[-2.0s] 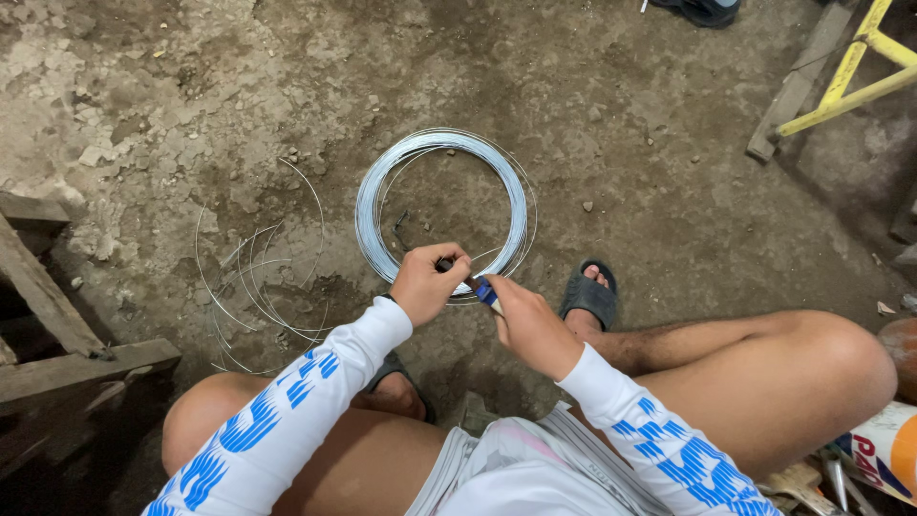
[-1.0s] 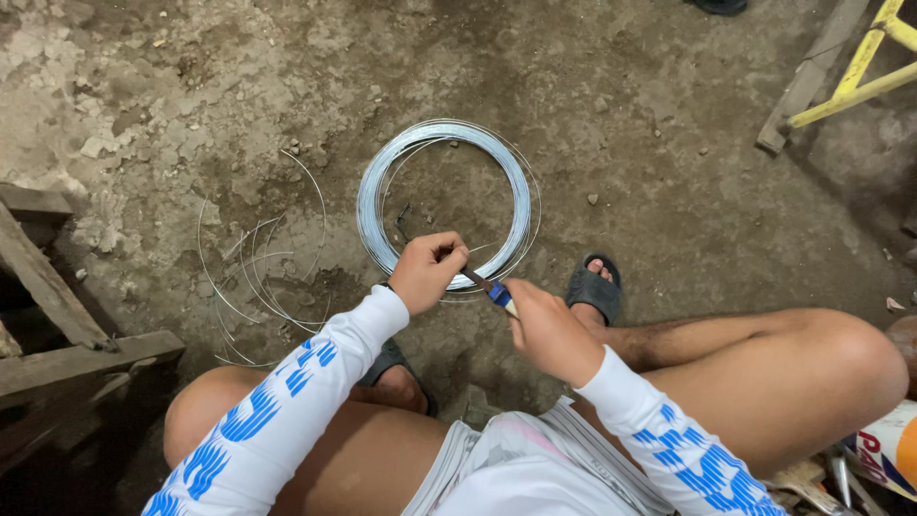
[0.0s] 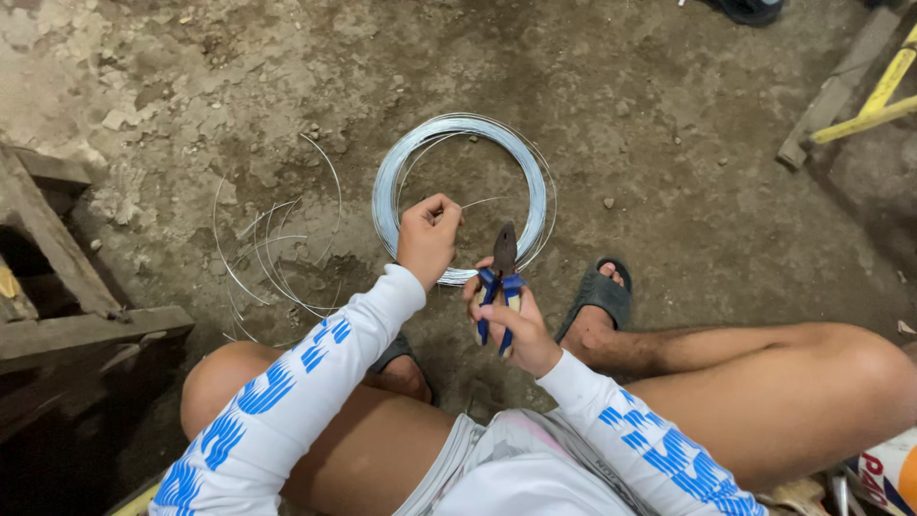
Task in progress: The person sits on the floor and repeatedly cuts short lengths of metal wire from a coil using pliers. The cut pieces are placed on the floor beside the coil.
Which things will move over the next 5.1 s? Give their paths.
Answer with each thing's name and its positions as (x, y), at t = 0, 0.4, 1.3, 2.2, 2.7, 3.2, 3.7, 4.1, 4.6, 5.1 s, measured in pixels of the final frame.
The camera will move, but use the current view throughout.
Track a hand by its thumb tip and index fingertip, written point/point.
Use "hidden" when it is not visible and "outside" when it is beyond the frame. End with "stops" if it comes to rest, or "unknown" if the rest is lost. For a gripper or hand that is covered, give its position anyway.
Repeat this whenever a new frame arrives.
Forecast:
blue and cream handled pliers: (502, 282) (457, 310) (494, 404) (0, 196) (63, 220) (565, 257) (490, 348) stops
thin curved length of wire: (476, 202) (474, 199) (470, 200) hidden hidden (484, 215) (477, 191) (423, 162) (389, 124) (367, 154)
short cut wire piece: hidden hidden hidden (55, 153) (148, 233) hidden hidden hidden hidden hidden
left hand: (455, 209)/(457, 226) (456, 204)/(458, 221) (455, 202)/(451, 208) (481, 224)/(475, 217) (477, 226)/(472, 226) (474, 208)/(470, 207) (457, 186)/(449, 189) (383, 137)/(388, 151) (350, 124)/(370, 126) (337, 125)/(361, 110)
right hand: (488, 312)/(482, 265) (459, 338)/(448, 298) (564, 409)/(528, 353) (167, 182)/(140, 155) (240, 195)/(219, 173) (578, 265)/(584, 264) (525, 226)/(520, 234) (466, 192)/(446, 191) (449, 166)/(428, 165) (402, 198)/(388, 185)

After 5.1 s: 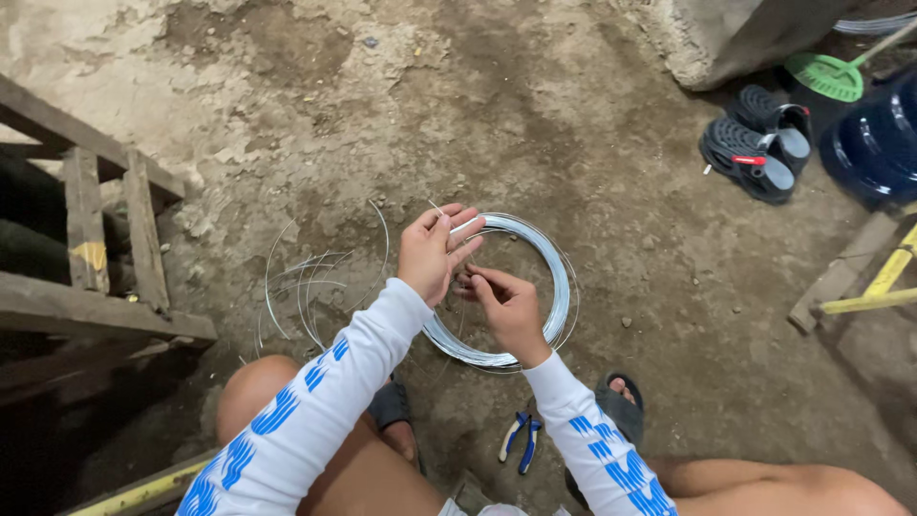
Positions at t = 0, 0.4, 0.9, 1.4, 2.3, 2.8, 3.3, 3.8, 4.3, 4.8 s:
thin curved length of wire: (456, 241) (448, 256) (452, 261) (460, 264) (486, 272) stops
left hand: (440, 216)/(458, 208) (428, 214)/(449, 204) (425, 208)/(446, 197) (441, 211)/(441, 192) (477, 242)/(473, 221) stops
right hand: (477, 280)/(465, 267) (468, 284)/(451, 280) (460, 297)/(445, 295) (465, 297)/(451, 294) (494, 275)/(482, 275) (494, 278)/(486, 274) (493, 277)/(484, 275) (490, 279)/(481, 277) stops

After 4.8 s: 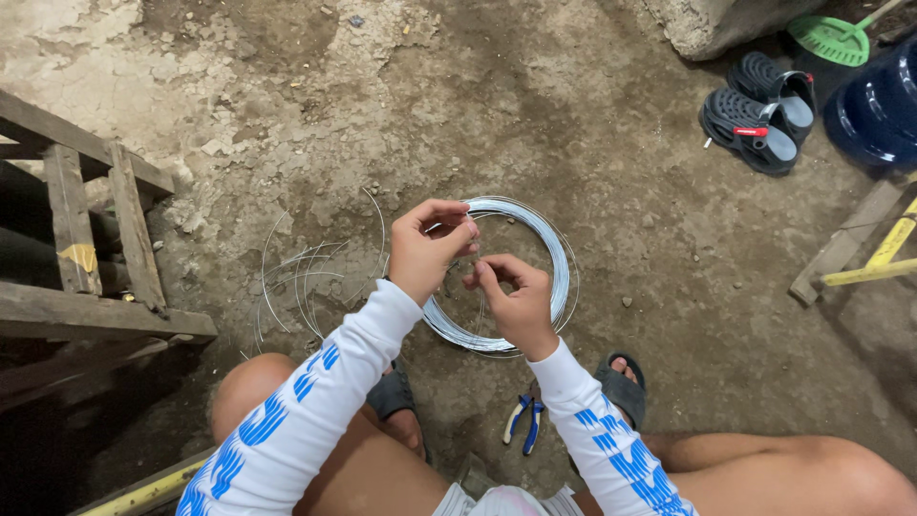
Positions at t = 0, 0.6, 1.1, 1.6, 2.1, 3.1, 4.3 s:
thin curved length of wire: (474, 255) (471, 253) (458, 250) (469, 251) (488, 235) (487, 223) (456, 201)
left hand: (469, 225)/(466, 209) (454, 210)/(453, 195) (430, 192)/(426, 176) (433, 192)/(426, 175) (487, 251)/(487, 256) (477, 238)/(478, 239) (458, 210)/(460, 215)
right hand: (480, 268)/(475, 264) (478, 276)/(468, 275) (469, 283)/(460, 282) (476, 276)/(468, 276) (494, 262)/(485, 260) (487, 267)/(479, 264) (472, 278)/(465, 275)

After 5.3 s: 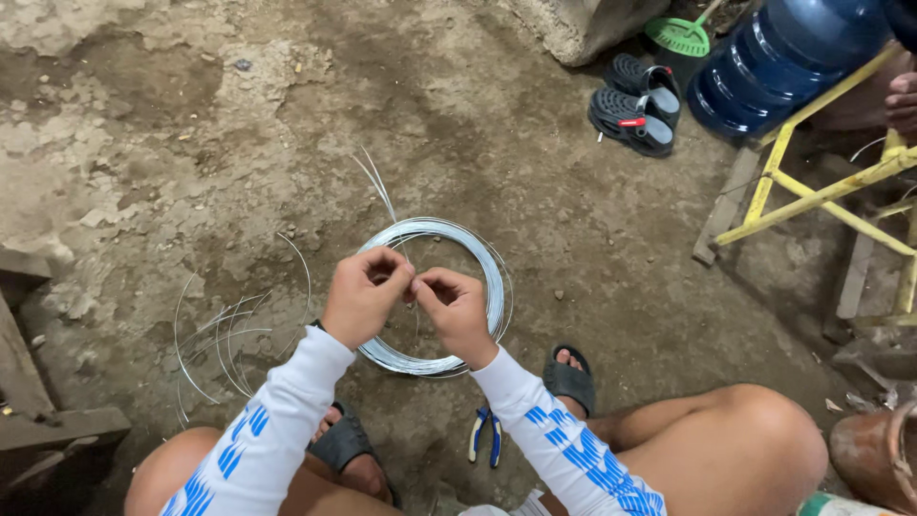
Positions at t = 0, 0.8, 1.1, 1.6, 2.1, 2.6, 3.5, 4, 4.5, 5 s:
thin curved length of wire: (404, 251) (372, 237) (375, 236) (374, 245) (376, 249) (377, 248) (438, 242) (440, 243) (432, 253) (428, 288)
left hand: (409, 269)/(410, 275) (375, 246)/(377, 251) (376, 241)/(379, 245) (374, 247)/(376, 252) (375, 248)/(377, 252) (376, 250)/(378, 255) (409, 284)/(410, 288) (410, 283)/(411, 289) (406, 283)/(407, 286) (414, 296)/(414, 301)
right hand: (415, 286)/(410, 286) (874, 330)/outside (428, 288)/(420, 282) (393, 309)/(390, 309) (390, 311)/(389, 310) (391, 314)/(388, 315) (427, 277)/(422, 274) (425, 278)/(419, 277) (416, 284)/(410, 281) (430, 297)/(422, 288)

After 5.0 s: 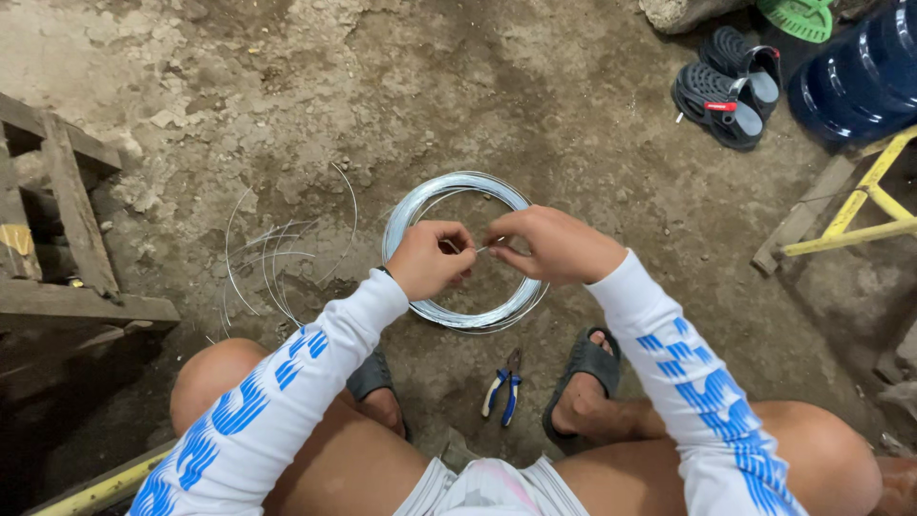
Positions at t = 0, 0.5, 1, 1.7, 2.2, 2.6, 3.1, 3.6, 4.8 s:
blue and cream handled pliers: (504, 384) (504, 384) (504, 384) (499, 378) (503, 376) (499, 344) (448, 295) (444, 287) (440, 286)
thin curved length of wire: (490, 247) (497, 266) (493, 276) (503, 265) (510, 219) (501, 220) (479, 218) (470, 223) (461, 245)
left hand: (473, 253)/(471, 257) (479, 273)/(475, 275) (521, 402)/(520, 374) (504, 410)/(513, 370) (502, 395)/(494, 381) (495, 370)/(503, 347) (447, 323)/(457, 282) stops
right hand: (494, 256)/(486, 245) (501, 270)/(496, 269) (495, 280)/(497, 275) (500, 271)/(500, 267) (510, 226)/(515, 227) (503, 226)/(502, 222) (483, 226)/(479, 216) (474, 228)/(474, 221) (467, 254)/(467, 246)

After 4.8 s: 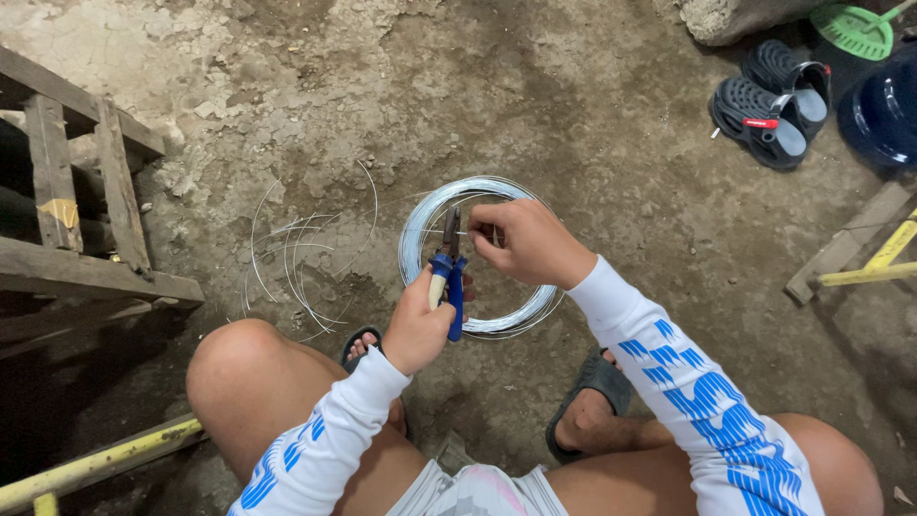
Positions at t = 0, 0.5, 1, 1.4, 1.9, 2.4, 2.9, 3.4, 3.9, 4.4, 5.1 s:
thin curved length of wire: (471, 232) (470, 234) (470, 233) (470, 235) (467, 237) (468, 238) (473, 235) (482, 232) (485, 234) (473, 281) (470, 286)
left hand: (449, 306)/(462, 269) (448, 305)/(460, 272) (448, 307)/(459, 271) (446, 305)/(455, 266) (451, 303)/(451, 262) (447, 302)/(447, 260) (453, 297)/(454, 258) (450, 300)/(452, 258) (458, 294)/(457, 258) (461, 274)/(453, 255) (459, 278)/(453, 255)
right hand: (476, 240)/(478, 234) (476, 241)/(481, 235) (478, 245)/(481, 237) (475, 242)/(479, 235) (475, 244)/(478, 237) (475, 247)/(478, 240) (475, 243)/(478, 236) (482, 234)/(486, 240) (484, 239)/(483, 241) (474, 284)/(475, 286) (472, 289)/(473, 291)

